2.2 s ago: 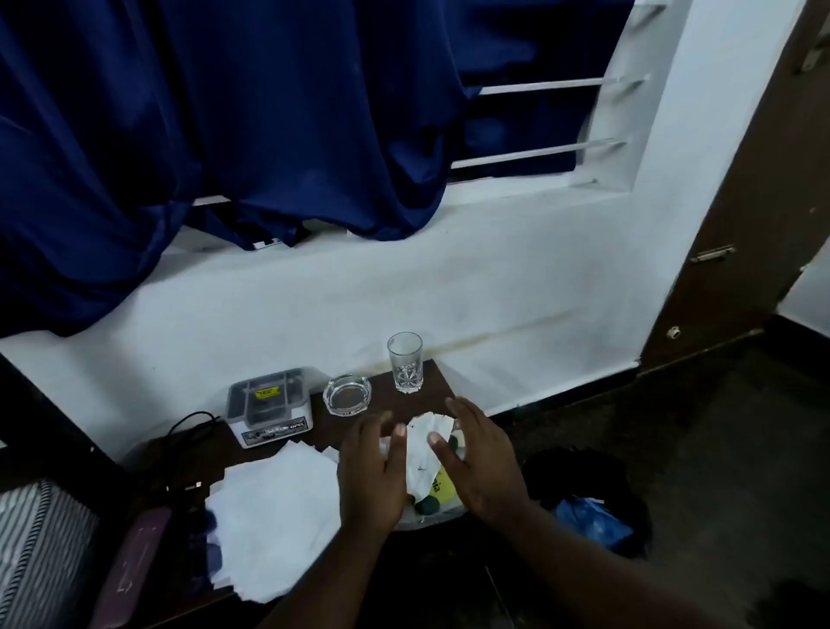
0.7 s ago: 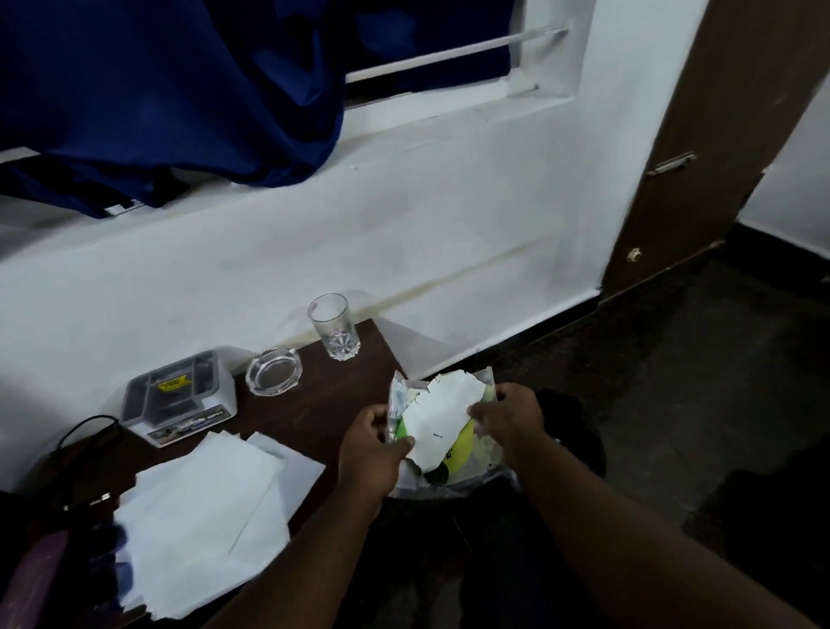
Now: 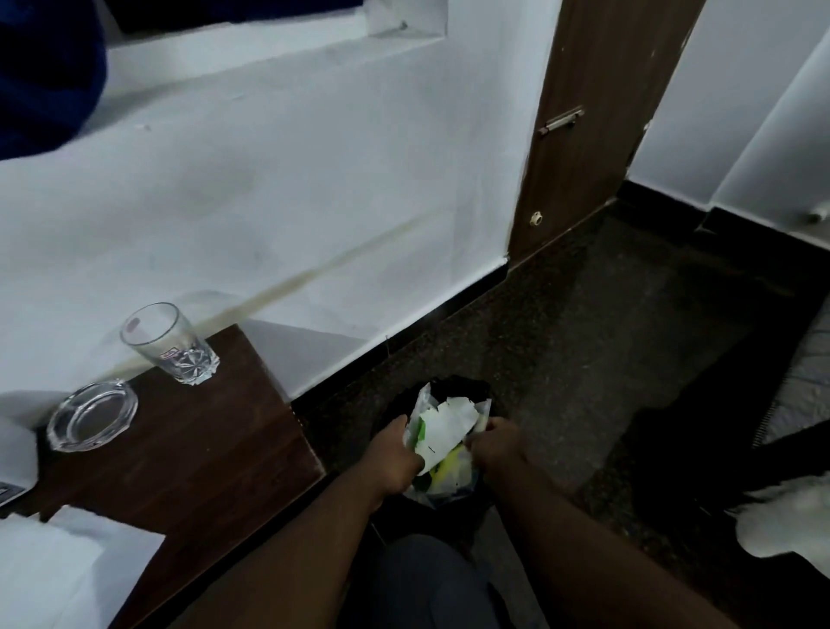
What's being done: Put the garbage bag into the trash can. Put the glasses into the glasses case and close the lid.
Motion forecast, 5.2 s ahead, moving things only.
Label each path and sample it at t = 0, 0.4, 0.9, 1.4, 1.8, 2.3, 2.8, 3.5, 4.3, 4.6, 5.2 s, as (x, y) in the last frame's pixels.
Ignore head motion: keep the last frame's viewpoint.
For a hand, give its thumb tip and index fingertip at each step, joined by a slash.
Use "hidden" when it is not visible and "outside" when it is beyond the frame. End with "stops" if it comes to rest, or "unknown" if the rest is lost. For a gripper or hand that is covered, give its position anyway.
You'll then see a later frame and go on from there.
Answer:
clear plastic garbage bag with paper scraps: (445, 442) (431, 442) (422, 432) stops
left hand: (417, 467)/(415, 432) (404, 468)/(402, 452) (361, 477)/(344, 415) (213, 517)/(192, 432) outside outside outside outside outside outside unknown
right hand: (467, 438)/(475, 436) (464, 438)/(484, 422) (410, 414)/(437, 381) (250, 425)/(288, 364) outside outside outside outside outside outside outside

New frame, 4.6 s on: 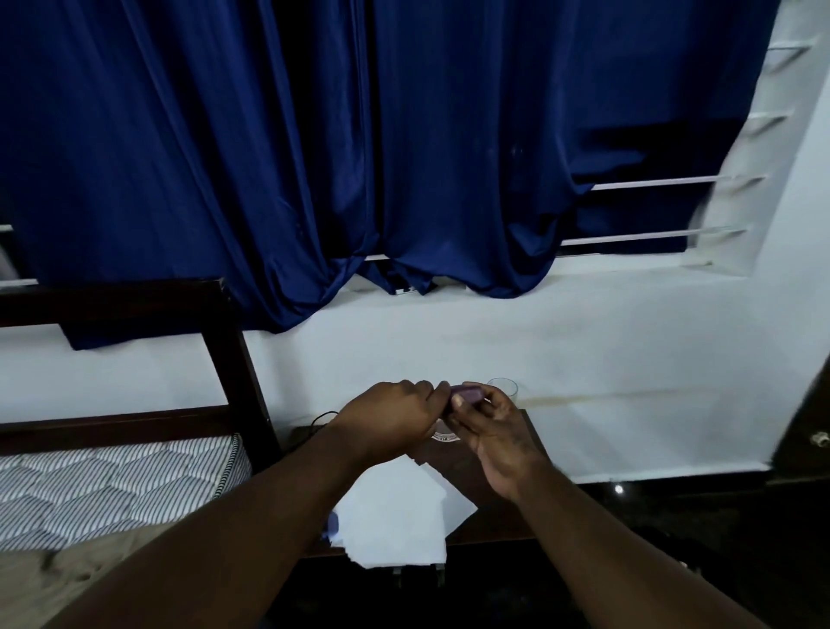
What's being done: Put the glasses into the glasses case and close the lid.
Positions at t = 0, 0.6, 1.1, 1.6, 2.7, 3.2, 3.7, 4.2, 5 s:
maroon glasses case: (456, 398) (442, 387) (410, 386) (339, 430) (269, 523) (263, 498) (347, 440) (399, 391) (407, 384)
blue-framed glasses: (331, 525) (331, 525) (331, 525) (331, 525) (324, 520) (319, 486) (356, 420) (398, 401) (404, 398)
left hand: (427, 416)/(445, 379) (409, 388)/(409, 368) (356, 359)/(376, 374) (282, 415)/(301, 426) (205, 504)/(217, 522) (202, 485)/(217, 501) (289, 418)/(313, 421) (341, 362)/(367, 377) (345, 358)/(374, 369)
right hand: (454, 404)/(456, 392) (464, 390)/(471, 369) (435, 407)/(439, 378) (359, 453)/(359, 431) (313, 491)/(308, 503) (329, 465)/(324, 471) (362, 405)/(355, 409) (399, 383)/(396, 387) (411, 347)/(414, 346)

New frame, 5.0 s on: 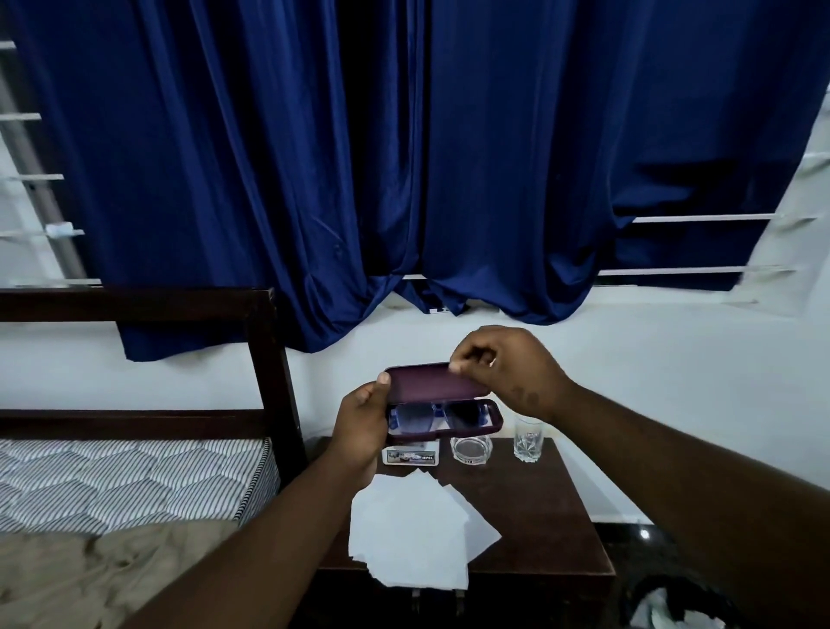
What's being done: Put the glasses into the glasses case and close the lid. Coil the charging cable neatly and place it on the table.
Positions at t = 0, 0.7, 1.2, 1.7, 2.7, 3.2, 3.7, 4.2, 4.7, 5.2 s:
maroon glasses case: (440, 403) (442, 412) (450, 420) (445, 418) (402, 429) (344, 461) (311, 502) (307, 520) stops
left hand: (386, 373)/(413, 385) (383, 376)/(416, 401) (418, 406)/(426, 404) (414, 411)/(410, 411) (381, 437)/(380, 434) (328, 490)/(324, 480) (300, 554)/(292, 531) (295, 565)/(289, 550) (293, 563)/(288, 545) (310, 512)/(300, 498)
right hand: (453, 367)/(455, 366) (488, 372)/(464, 392) (479, 399)/(482, 400) (472, 404)/(470, 400) (434, 404)/(442, 404) (363, 429)/(366, 431) (325, 472)/(328, 471) (321, 492)/(326, 492) (320, 493)/(326, 493) (346, 469)/(347, 465)

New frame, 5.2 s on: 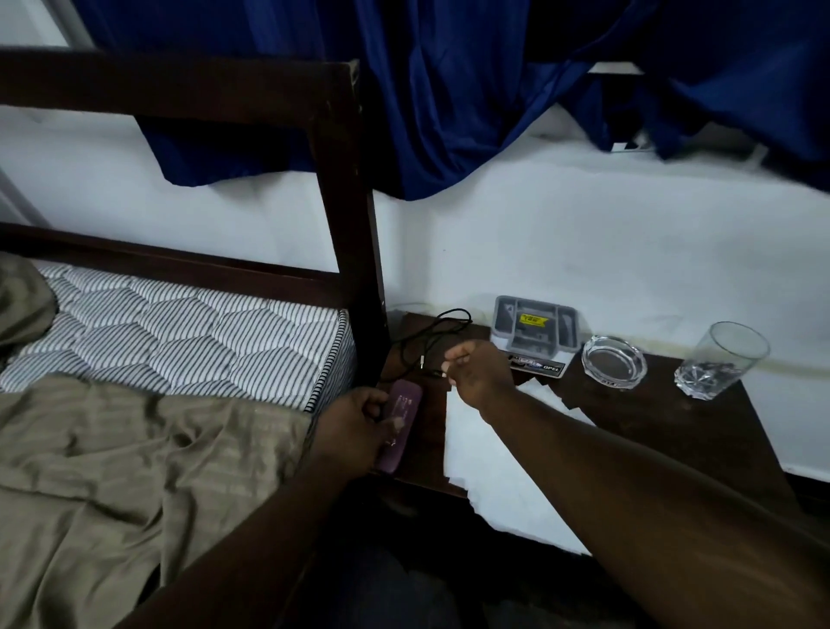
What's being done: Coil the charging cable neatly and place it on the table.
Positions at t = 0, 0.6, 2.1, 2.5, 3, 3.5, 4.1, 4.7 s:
black charging cable: (432, 336) (438, 331) outside hidden hidden hidden hidden hidden
left hand: (400, 423)/(386, 400) (426, 345)/(428, 336) outside unknown
right hand: (444, 369)/(445, 364) (453, 344)/(438, 333) outside unknown

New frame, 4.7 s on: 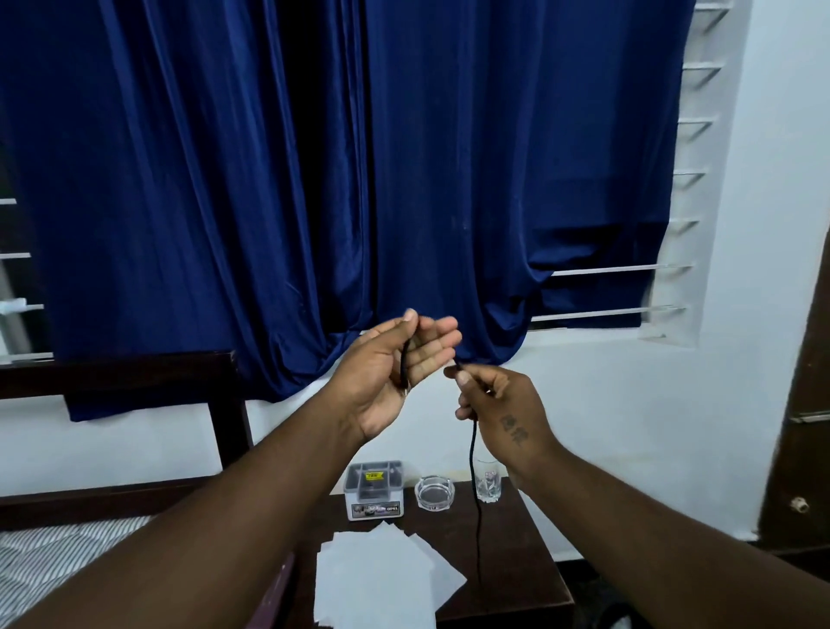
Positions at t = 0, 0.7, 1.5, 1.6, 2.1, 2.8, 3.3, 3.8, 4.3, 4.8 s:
black charging cable: (451, 368) (418, 380) (408, 357) (391, 356) (397, 381) (394, 356) (389, 387) (407, 388) (376, 386) (393, 403)
left hand: (418, 311)/(435, 327) (419, 365)/(427, 383) (397, 324)/(409, 334) (383, 327)/(394, 335) (397, 360)/(409, 378) (386, 322)/(400, 331) (393, 370)/(401, 387) (408, 365)/(418, 385) (376, 354)/(383, 370) (395, 386)/(402, 409)
right hand: (460, 372)/(446, 375) (419, 374)/(430, 384) (429, 373)/(418, 390) (423, 390)/(412, 408) (415, 349)/(423, 361) (414, 376)/(406, 400) (401, 376)/(406, 391) (435, 341)/(450, 353) (396, 410)/(395, 437) (409, 372)/(415, 391)

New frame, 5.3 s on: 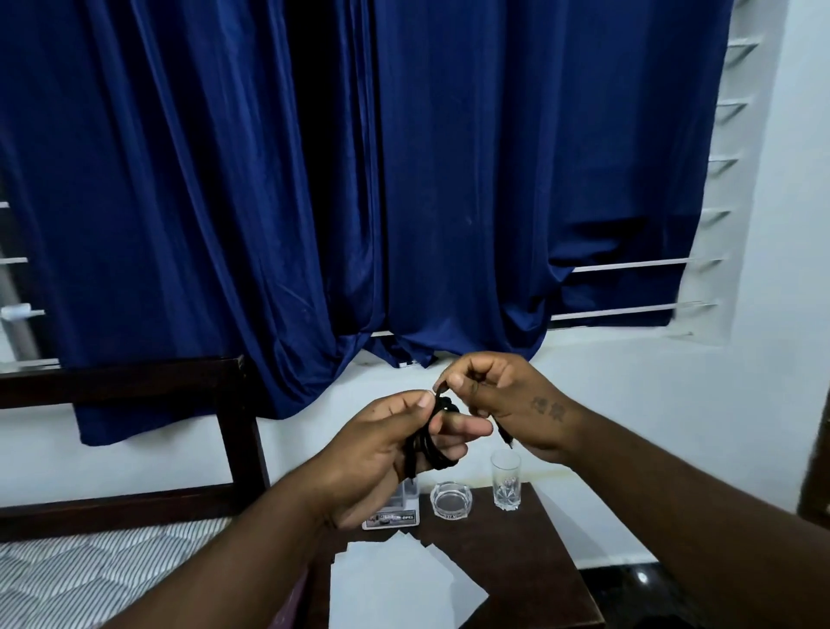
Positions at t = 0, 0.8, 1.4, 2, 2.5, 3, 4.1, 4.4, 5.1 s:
black charging cable: (433, 433) (432, 430) (443, 440) (444, 432) (449, 453) (438, 443) (428, 423) (429, 423) (435, 419)
left hand: (432, 393)/(437, 426) (418, 384)/(423, 424) (441, 399)/(446, 435) (431, 382)/(438, 419) (442, 402)/(450, 439) (427, 388)/(427, 428) (407, 373)/(423, 405) (408, 376)/(425, 405) (418, 387)/(419, 411)
right hand: (448, 376)/(443, 391) (451, 406)/(435, 415) (444, 427)/(443, 432) (447, 441)/(447, 434) (431, 464)/(448, 432) (451, 431)/(458, 437) (453, 432)/(449, 437) (439, 438)/(429, 437) (441, 419)/(451, 399)

